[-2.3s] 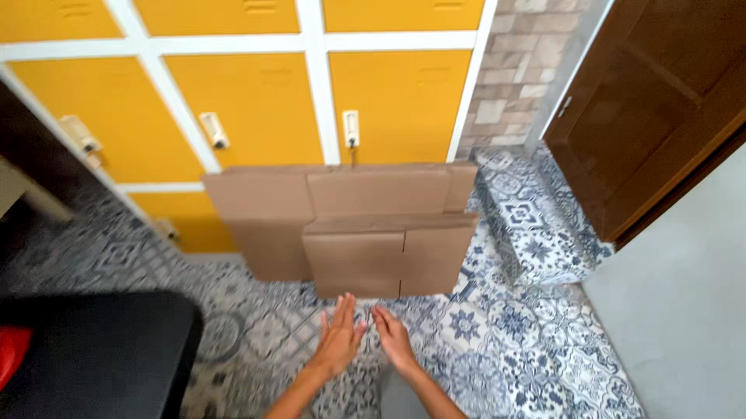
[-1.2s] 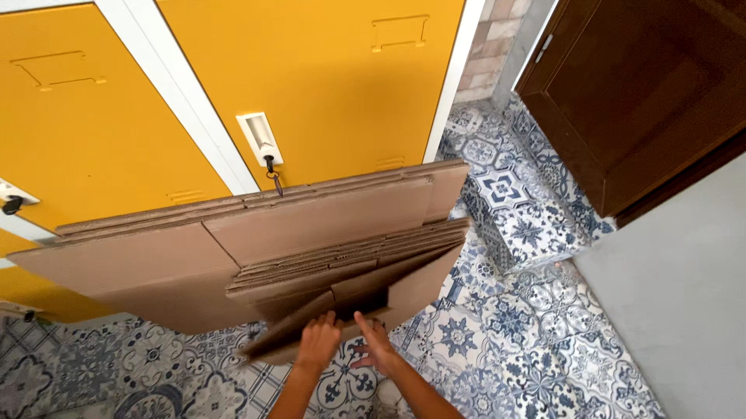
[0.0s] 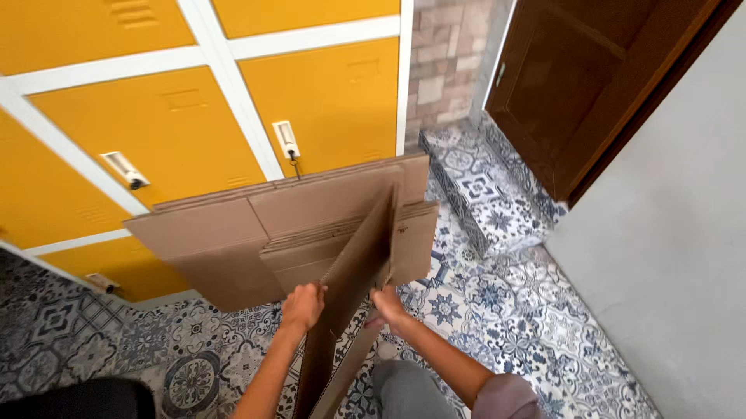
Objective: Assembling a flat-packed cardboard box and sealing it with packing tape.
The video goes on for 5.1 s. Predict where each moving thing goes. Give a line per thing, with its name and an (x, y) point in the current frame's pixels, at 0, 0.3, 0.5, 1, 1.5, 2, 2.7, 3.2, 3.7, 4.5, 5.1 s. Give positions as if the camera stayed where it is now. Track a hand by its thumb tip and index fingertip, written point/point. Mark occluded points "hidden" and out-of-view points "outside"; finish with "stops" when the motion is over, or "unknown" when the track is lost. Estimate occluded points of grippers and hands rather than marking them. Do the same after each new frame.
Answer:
brown cardboard box: (347, 308) (323, 333) (281, 346) outside hidden hidden hidden hidden hidden hidden hidden
left hand: (325, 293)/(322, 301) (273, 305)/(271, 315) (199, 340)/(205, 355) unknown
right hand: (364, 295)/(381, 287) (350, 272)/(348, 275) (313, 250)/(313, 248) outside unknown

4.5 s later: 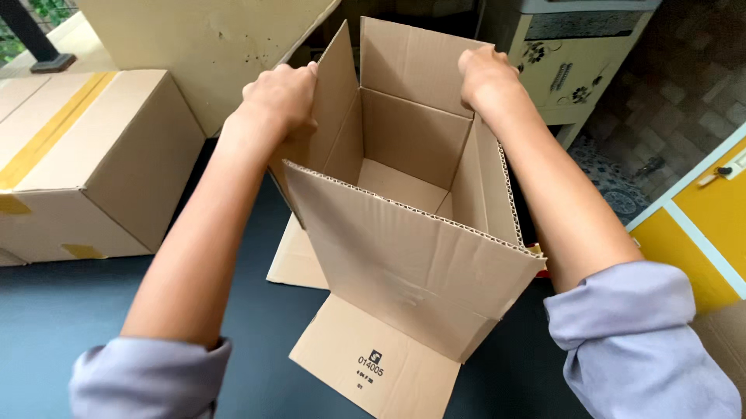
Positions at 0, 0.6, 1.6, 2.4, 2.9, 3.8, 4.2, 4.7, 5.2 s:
brown cardboard box: (402, 215) (369, 217) (364, 214) (355, 179) (366, 196) (354, 205) (356, 212) (365, 214) (376, 213)
left hand: (309, 124)/(307, 85) (234, 172)/(240, 109) (227, 215)/(201, 178) (269, 275)/(261, 296) (295, 255)/(299, 209) (371, 293)/(390, 256) (369, 290)/(388, 253) (174, 204)/(162, 175) (321, 241)/(336, 194)
right hand: (481, 104)/(485, 62) (433, 80)/(432, 70) (456, 187)/(438, 202) (462, 224)/(442, 238) (457, 234)/(453, 158) (434, 85)/(388, 24) (385, 120)/(404, 132) (391, 164)/(391, 144) (397, 167)/(393, 148)

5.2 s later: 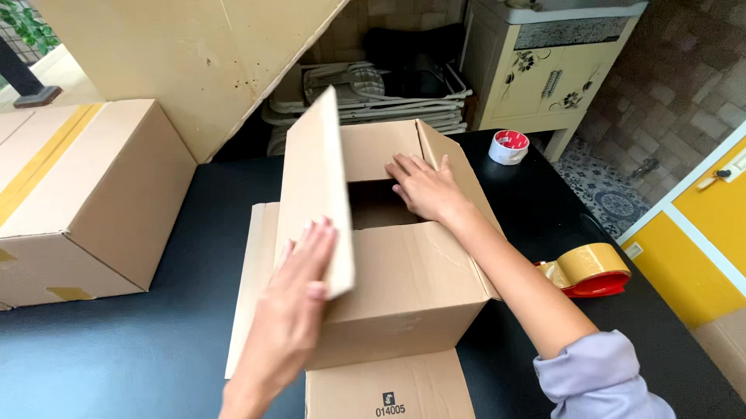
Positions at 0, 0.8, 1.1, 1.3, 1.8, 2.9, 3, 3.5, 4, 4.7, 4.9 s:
left hand: (319, 283)/(333, 227) (363, 283)/(356, 254) (362, 280)/(357, 252) (359, 280)/(355, 252) (460, 310)/(448, 270) (239, 293)/(259, 289) (257, 257)/(262, 279) (306, 259)/(295, 217) (310, 246)/(307, 208) (320, 240)/(320, 208) (315, 241)/(318, 210)
right hand: (395, 186)/(389, 167) (517, 157)/(492, 164) (420, 129)/(402, 98) (356, 194)/(349, 173) (347, 187)/(336, 158) (387, 225)/(404, 183) (388, 229)/(405, 185) (396, 238)/(409, 191) (411, 224)/(409, 193) (422, 230)/(412, 195) (422, 229)/(410, 197)

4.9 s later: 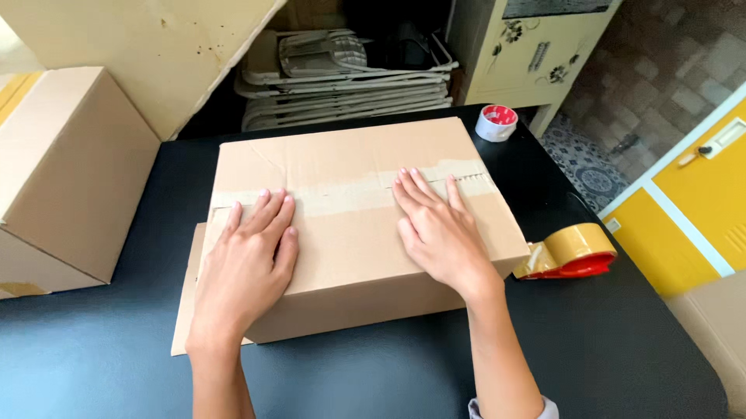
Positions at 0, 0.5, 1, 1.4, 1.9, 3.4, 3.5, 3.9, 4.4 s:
brown cardboard box: (356, 227) (352, 241) (357, 246) (351, 249) (360, 251) (365, 239) stops
red tape dispenser with tan tape roll: (574, 253) (574, 253) (597, 240) (463, 168) (395, 196) (228, 194) stops
left hand: (290, 232)/(292, 197) (296, 241)/(295, 205) (303, 248)/(299, 209) (292, 240)/(299, 222) (317, 209)/(309, 224) (207, 221)/(213, 226) (211, 222)/(216, 231) (189, 218)/(195, 225) (202, 230)/(175, 215)
right hand: (407, 217)/(394, 181) (532, 273)/(548, 155) (602, 249)/(601, 217) (482, 178)/(472, 128) (394, 209)/(413, 148) (252, 183)/(208, 127) (251, 182)/(206, 125) (257, 184)/(208, 123) (265, 183)/(218, 123)

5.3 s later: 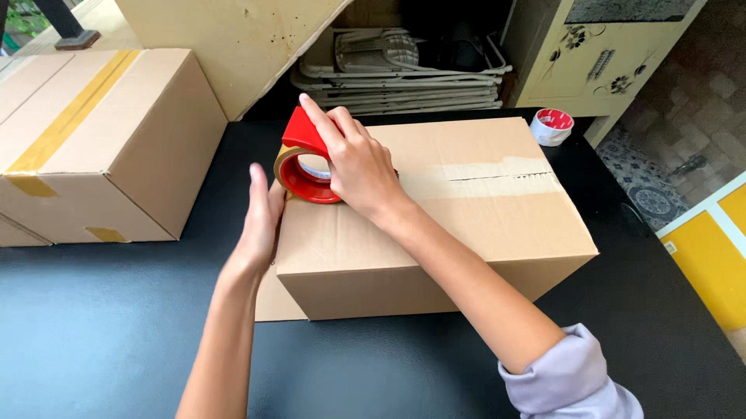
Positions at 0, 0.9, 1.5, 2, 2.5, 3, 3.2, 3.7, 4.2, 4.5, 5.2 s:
red tape dispenser with tan tape roll: (311, 161) (370, 161) (611, 165) (601, 191) (602, 193) (603, 190) (604, 187) (592, 196) (624, 186) (615, 189) (635, 190)
left hand: (257, 147)/(311, 144) (352, 215)/(266, 142) (347, 201)/(267, 143) (346, 206)/(301, 141) (442, 213)/(376, 180) (651, 234)/(561, 175) (623, 211)/(563, 175) (630, 149)/(581, 157) (616, 215)/(582, 145) (598, 211)/(604, 124) (607, 213)/(619, 112)
right hand: (336, 158)/(305, 100) (400, 159)/(359, 101) (628, 160)/(594, 112) (612, 196)/(604, 145) (600, 196)/(606, 146) (600, 198)/(603, 148) (591, 199)/(597, 149) (590, 189)/(601, 160) (633, 170)/(650, 165) (619, 178)/(615, 174) (622, 183)/outside

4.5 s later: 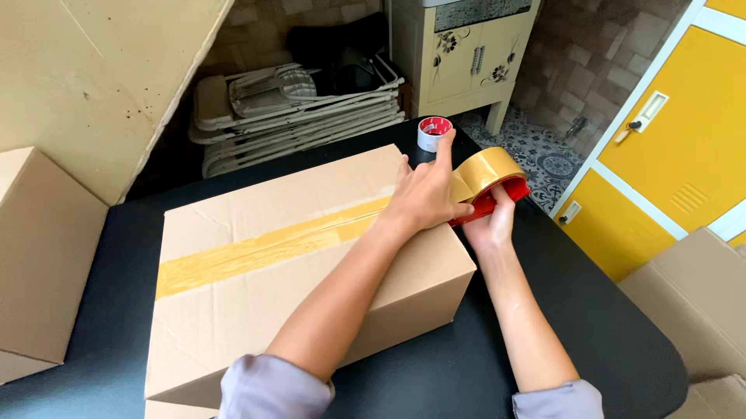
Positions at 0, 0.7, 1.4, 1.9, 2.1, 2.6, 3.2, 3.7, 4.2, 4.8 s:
red tape dispenser with tan tape roll: (490, 184) (496, 187) (492, 195) (495, 212) (494, 211) (490, 205) (472, 237) (470, 234) (479, 230) (492, 221)
left hand: (470, 215)/(452, 136) (477, 215)/(458, 123) (487, 227)/(437, 117) (485, 224)/(442, 125) (491, 204)/(443, 130) (461, 156)/(444, 179) (462, 167)/(439, 192) (459, 179)/(437, 201) (458, 177)/(435, 197) (465, 208)/(444, 201)
right hand: (488, 175)/(488, 170) (485, 183)/(561, 130) (500, 178)/(489, 156) (496, 198)/(502, 182) (492, 207)/(504, 186) (487, 210)/(479, 183) (456, 250)/(450, 212) (452, 254)/(446, 213) (454, 249)/(449, 210) (472, 236)/(461, 197)

